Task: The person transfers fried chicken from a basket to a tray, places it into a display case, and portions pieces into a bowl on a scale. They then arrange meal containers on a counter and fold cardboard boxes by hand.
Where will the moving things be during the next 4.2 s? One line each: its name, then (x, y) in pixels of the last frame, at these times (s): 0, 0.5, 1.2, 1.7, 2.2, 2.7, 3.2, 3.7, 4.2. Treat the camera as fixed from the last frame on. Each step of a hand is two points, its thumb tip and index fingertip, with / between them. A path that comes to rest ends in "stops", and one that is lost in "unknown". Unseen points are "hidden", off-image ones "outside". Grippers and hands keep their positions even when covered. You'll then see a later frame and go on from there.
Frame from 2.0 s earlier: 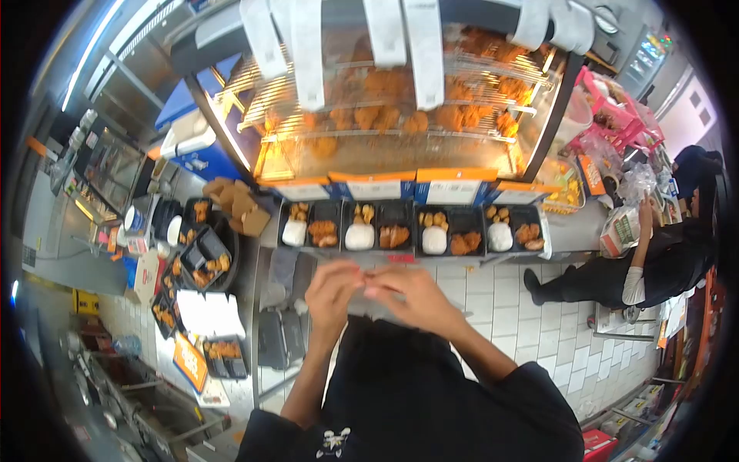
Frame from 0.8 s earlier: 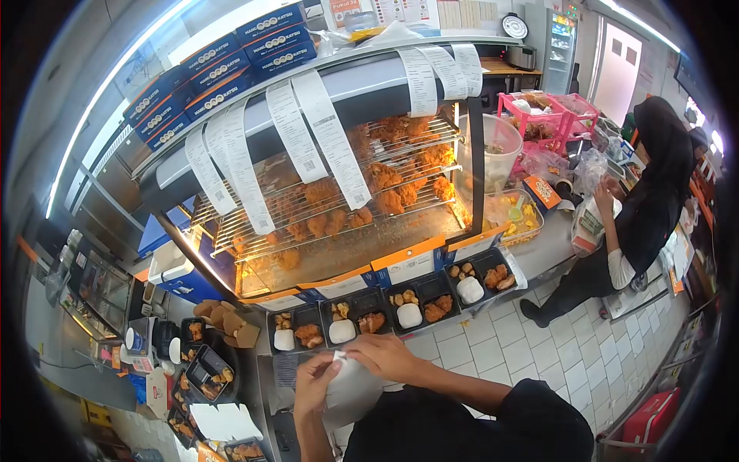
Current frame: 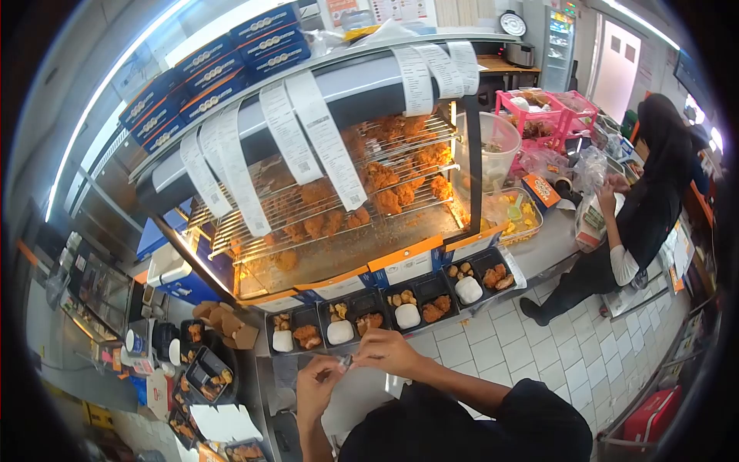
white paper food box with orange, green and yellow sides: (356, 390) (356, 391) (350, 395) (349, 393) (359, 351) (326, 369) (311, 362) (386, 369) (322, 320)
left hand: (343, 368)/(341, 366) (342, 372)/(339, 366) (337, 375)/(339, 371) (339, 381)/(336, 372) (322, 372)/(316, 366) (294, 365)/(284, 375) (286, 365)/(279, 354) (350, 370)/(346, 363) (297, 352)/(295, 346)
right hand: (356, 365)/(358, 359) (355, 372)/(354, 368) (352, 375)/(349, 370) (348, 372)/(352, 363) (332, 373)/(329, 363) (329, 389)/(327, 376) (338, 350)/(327, 334) (357, 360)/(363, 351) (340, 365)/(336, 347)

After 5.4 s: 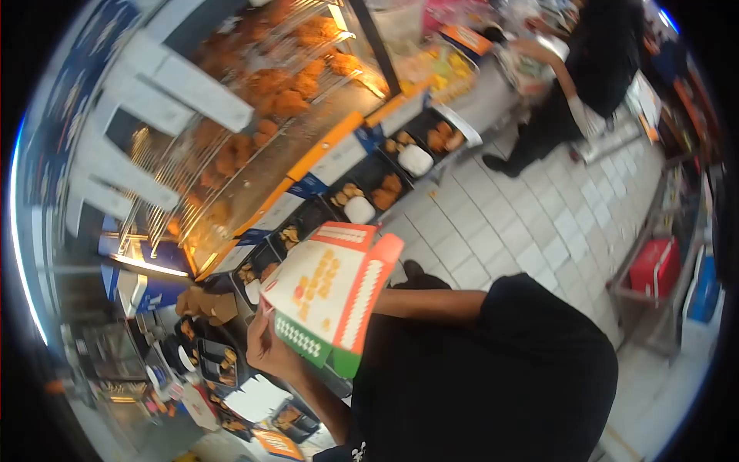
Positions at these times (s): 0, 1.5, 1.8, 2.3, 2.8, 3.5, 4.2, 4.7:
white paper food box with orange, green and yellow sides: (327, 295) (375, 318) (306, 354) (266, 414) (303, 386) (307, 315) (337, 350) (311, 386)
left hand: (276, 315)/(265, 307) (395, 284)/(384, 274) (325, 313)/(317, 301) (272, 398)/(269, 382) (274, 385)/(266, 365) (261, 340)/(263, 323) (302, 350)/(297, 341) (288, 377)/(280, 379)
right hand: (308, 322)/(295, 313) (408, 275)/(401, 269) (355, 312)/(350, 303) (282, 392)/(272, 381) (288, 367)/(282, 355) (295, 278)/(292, 266) (296, 334)/(290, 324) (286, 385)/(282, 377)

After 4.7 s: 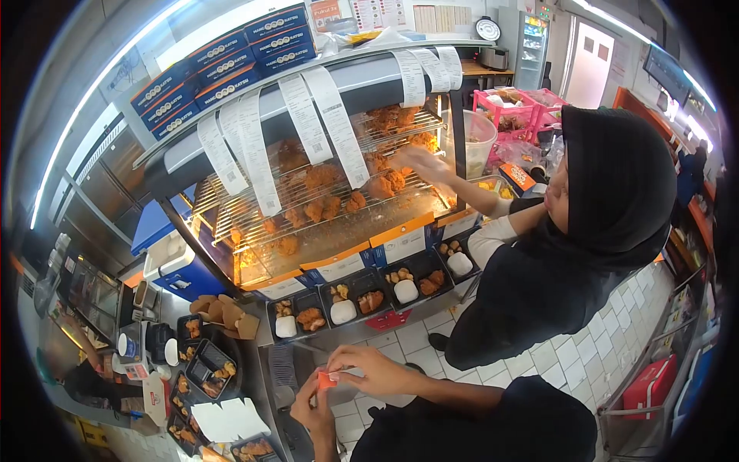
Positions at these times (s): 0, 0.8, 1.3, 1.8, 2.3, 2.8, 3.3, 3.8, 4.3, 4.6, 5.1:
white paper food box with orange, green and yellow sides: (352, 390) (372, 406) (311, 356) (336, 344) (339, 343) (353, 336) (357, 335) (348, 350) (329, 424) (334, 409) (295, 413)
left hand: (327, 382)/(319, 380) (333, 386)/(327, 380) (293, 383)/(288, 373) (314, 379)/(304, 367) (320, 376)/(312, 365) (322, 365)/(318, 362) (328, 359)/(324, 356) (325, 370)/(312, 363) (276, 421)/(288, 400) (303, 413)/(305, 410) (286, 424)/(295, 418)
right hand: (336, 378)/(334, 371) (341, 385)/(344, 381) (308, 385)/(303, 364) (321, 374)/(316, 363) (328, 370)/(324, 358) (334, 368)/(334, 359) (340, 364)/(335, 352) (329, 385)/(317, 361) (316, 397)/(295, 384) (312, 379)/(311, 392) (310, 405)/(303, 394)

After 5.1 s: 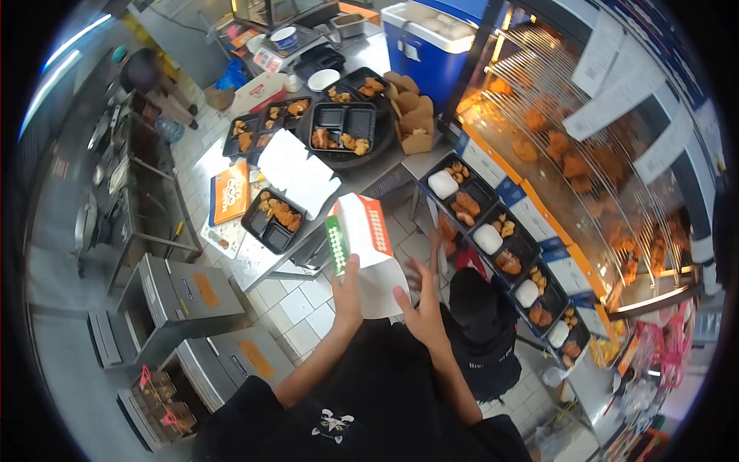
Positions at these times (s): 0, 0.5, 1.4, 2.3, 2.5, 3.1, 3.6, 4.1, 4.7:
white paper food box with orange, green and yellow sides: (367, 252) (431, 122) (416, 110) stops
white paper food box blank with colored flaps: (298, 172) (298, 172) (296, 168) (394, 297) (394, 315) (428, 360) (433, 375) (440, 384) (443, 387)
left hand: (360, 260)/(367, 260) (329, 201)/(304, 168) (268, 177)/(262, 154) (393, 260)/(408, 255) (410, 298)/(418, 298) (459, 366)/(457, 366) (464, 393)/(458, 393) (460, 396)/(462, 393) (467, 385)/(477, 383)
right hand: (406, 283)/(410, 263) (426, 148)/(431, 147) (292, 168)/(307, 165) (407, 279)/(416, 276) (424, 318)/(427, 313) (472, 387)/(472, 382) (480, 392)/(483, 388) (472, 399)/(474, 396) (483, 399)/(492, 398)

